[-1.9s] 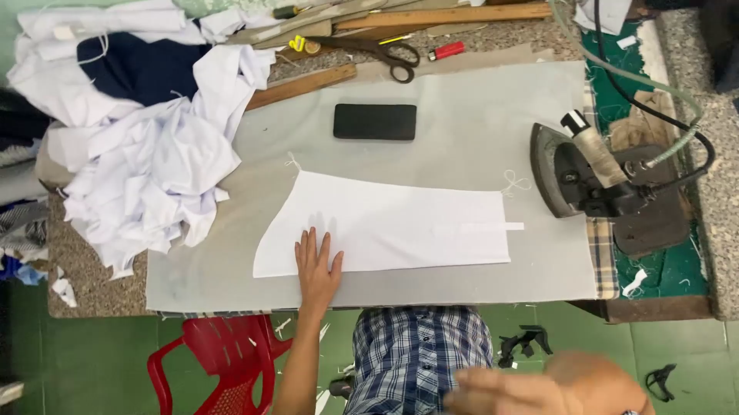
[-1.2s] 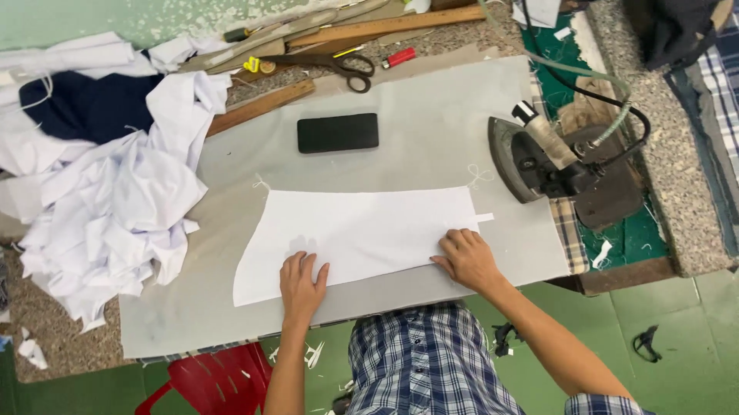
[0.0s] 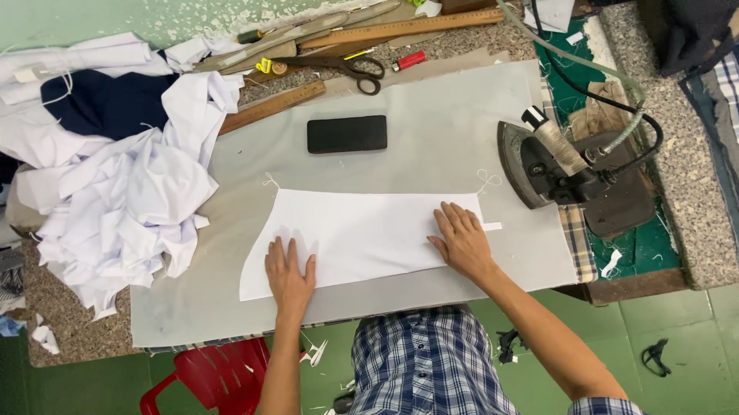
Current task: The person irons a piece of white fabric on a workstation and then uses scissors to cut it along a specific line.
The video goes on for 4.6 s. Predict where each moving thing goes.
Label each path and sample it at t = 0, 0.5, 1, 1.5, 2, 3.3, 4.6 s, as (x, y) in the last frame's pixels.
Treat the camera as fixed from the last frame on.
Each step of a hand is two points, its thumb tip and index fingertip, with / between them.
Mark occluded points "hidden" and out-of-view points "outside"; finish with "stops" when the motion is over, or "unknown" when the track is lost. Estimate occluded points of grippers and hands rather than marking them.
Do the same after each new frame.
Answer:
black rectangular block: (346, 134) (346, 134) (346, 134) (346, 134) (346, 134) (346, 134) (364, 142)
left hand: (313, 254)/(293, 242) (331, 250)/(306, 231) (376, 245)/(361, 231) (320, 225)/(306, 208) (330, 223)/(313, 215) (390, 247)/(379, 220) (371, 164)/(352, 139)
right hand: (430, 236)/(436, 211) (496, 230)/(503, 212) (425, 238)/(430, 226) (415, 239)/(416, 217) (408, 235)/(413, 221) (422, 239)/(431, 210) (561, 190)/(579, 150)

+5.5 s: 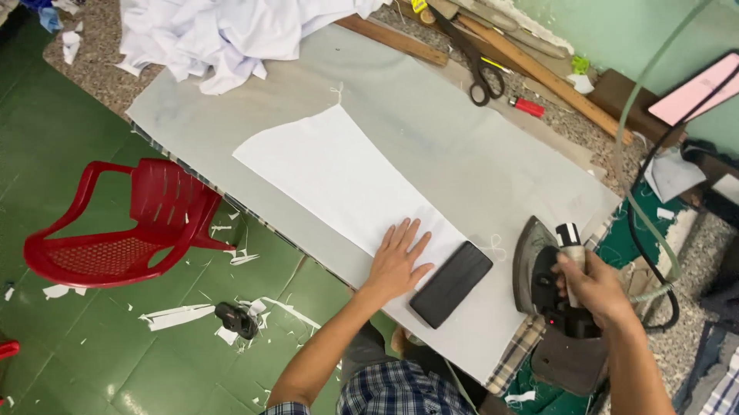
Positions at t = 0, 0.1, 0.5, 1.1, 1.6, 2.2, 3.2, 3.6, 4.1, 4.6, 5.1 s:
black rectangular block: (451, 284) (451, 284) (451, 284) (451, 284) (451, 284) (451, 284) (451, 284) (451, 284) (451, 284) (451, 276) (422, 269)
steam iron: (560, 280) (560, 275) (469, 218) (298, 122) (311, 100) (465, 154) (462, 174) (350, 204) (297, 187) (307, 190) (306, 191)
left hand: (432, 264)/(429, 233) (409, 241)/(406, 211) (344, 172)/(346, 148) (269, 127)/(258, 111) (269, 127)/(256, 111) (276, 135)/(251, 115) (339, 228)/(332, 198) (265, 191)/(260, 166) (237, 188)/(226, 175) (478, 324)/(465, 278) (433, 283)/(428, 285)
right hand: (560, 257)/(560, 266) (564, 253)/(565, 260) (462, 212)/(479, 184) (266, 115)/(287, 108) (277, 84)/(302, 80) (443, 125)/(472, 132) (445, 150)/(455, 154) (320, 200)/(340, 184) (263, 182)/(283, 165) (329, 215)/(298, 183) (292, 196)/(289, 167)

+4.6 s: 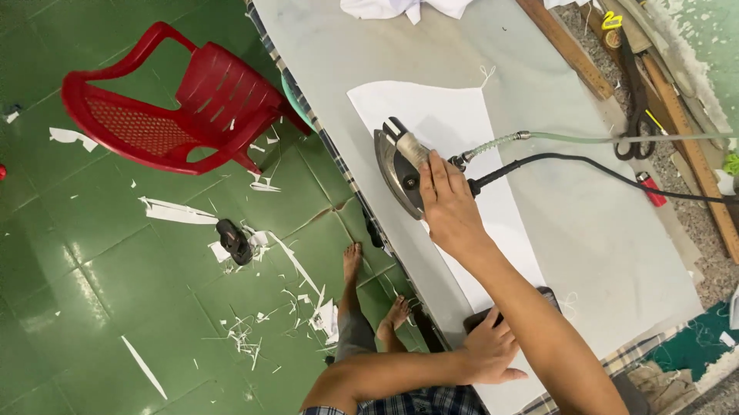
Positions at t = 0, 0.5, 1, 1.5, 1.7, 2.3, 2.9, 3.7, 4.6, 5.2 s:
black rectangular block: (510, 317) (495, 303) (437, 241) (427, 220) (426, 214) (420, 190) (401, 154) (399, 150) (368, 82) (338, 86)
steam iron: (418, 173) (415, 173) (401, 152) (381, 122) (381, 122) (358, 86) (345, 76) (330, 62) (418, 2) (412, 95)
left hand: (526, 378)/(531, 328) (508, 324)/(502, 324) (436, 258)/(467, 254) (409, 224)/(448, 227) (416, 236)/(450, 222) (420, 206)/(441, 194) (417, 172)/(408, 169) (419, 172)/(414, 167) (374, 114)/(378, 86) (343, 120)/(345, 93)
right hand: (429, 209)/(425, 166) (405, 174)/(415, 142) (375, 130)/(399, 135) (350, 100)/(374, 102) (350, 102)/(369, 92) (326, 74)/(351, 73) (311, 66)/(336, 61) (296, 54)/(319, 46) (381, 10)/outside (388, 71)/(410, 79)

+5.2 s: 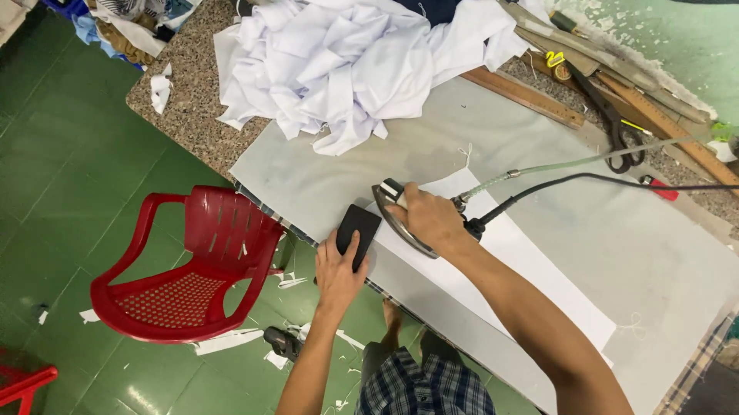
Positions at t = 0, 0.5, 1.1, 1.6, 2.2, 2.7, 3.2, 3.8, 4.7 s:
black rectangular block: (353, 239) (393, 235) (444, 179) (428, 203) (451, 221) (514, 260) (568, 242) (565, 190) (565, 190)
steam iron: (421, 219) (456, 195) (526, 156) (519, 224) (576, 290) (679, 352) (713, 369) (715, 336) (736, 325)
red lighter: (661, 188) (661, 188) (661, 188) (661, 188) (661, 188) (661, 188) (661, 188) (639, 144) (592, 88)
left hand: (365, 254)/(357, 233) (403, 253)/(414, 232) (455, 195)/(458, 172) (443, 214)/(436, 194) (462, 239)/(469, 211) (507, 281)/(537, 253) (580, 267)/(585, 228) (654, 155)/(697, 123) (561, 280)/(575, 255)
right hand: (392, 209)/(412, 203) (429, 181)/(450, 178) (514, 127)/(530, 121) (504, 210)/(517, 198) (567, 280)/(580, 273) (691, 345)/(702, 341) outside outside (708, 353)/outside

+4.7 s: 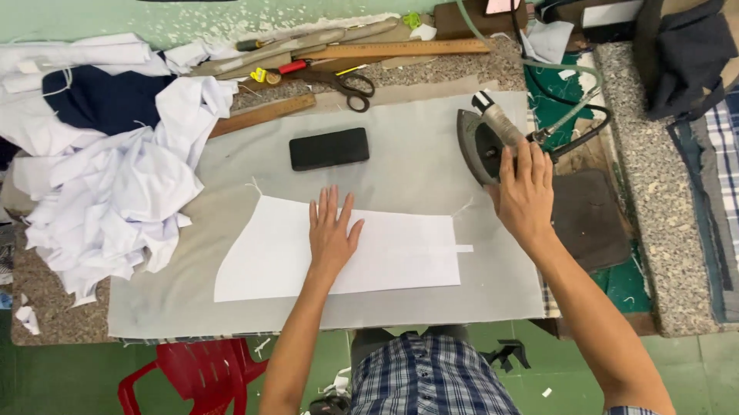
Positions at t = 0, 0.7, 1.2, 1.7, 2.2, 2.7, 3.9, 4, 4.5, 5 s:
white fabric sleeve piece: (352, 256) (352, 256) (342, 246) (333, 250) (323, 254) stops
black rectangular block: (329, 149) (329, 149) (329, 149) (329, 149) (329, 149) (329, 149) (249, 279) (230, 288) (233, 296) (233, 296)
steam iron: (502, 148) (499, 152) (499, 152) (499, 152) (499, 152) (499, 152) (502, 178) (493, 177) (311, 278) (347, 293)
left hand: (361, 220)/(352, 195) (281, 277)/(266, 257) (237, 289)/(220, 295) (222, 292)/(203, 295) (345, 277)/(333, 251) (221, 268)/(188, 266) (277, 275)/(250, 265) (257, 285)/(230, 277) (447, 295)/(424, 272) (498, 281)/(458, 260)
right hand: (493, 186)/(506, 148) (419, 268)/(437, 239) (433, 311)/(441, 290) (427, 322)/(435, 301) (389, 269)/(397, 242) (428, 244)/(431, 225) (487, 157)/(495, 158) (467, 163)/(481, 158) (281, 307)/(289, 279) (315, 316)/(327, 292)

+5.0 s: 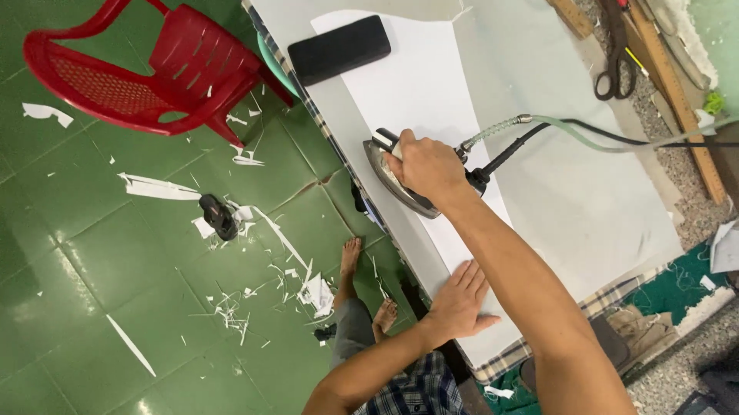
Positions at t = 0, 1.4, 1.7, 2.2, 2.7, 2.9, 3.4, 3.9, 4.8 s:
black rectangular block: (339, 50) (339, 50) (339, 50) (351, 54) (376, 114) (385, 141) (427, 215) (461, 279) (458, 199)
steam iron: (418, 176) (464, 245) (469, 247) (474, 282) (473, 285) (470, 287) (479, 334) (553, 355) (563, 327)
left hand: (500, 319)/(492, 271) (421, 321)/(424, 307) (383, 156)/(385, 132) (373, 85)/(360, 38) (368, 138)/(402, 110) (369, 157)/(413, 141) (410, 227)/(453, 220) (441, 288)/(485, 284) (450, 220)/(483, 197)
right hand: (386, 153)/(412, 155) (439, 233)/(457, 224) (436, 237)/(455, 222) (453, 265)/(475, 265) (449, 263)/(472, 264) (449, 269)/(470, 268) (459, 316)/(478, 317) (565, 328)/(577, 350) (556, 360)/(586, 339)

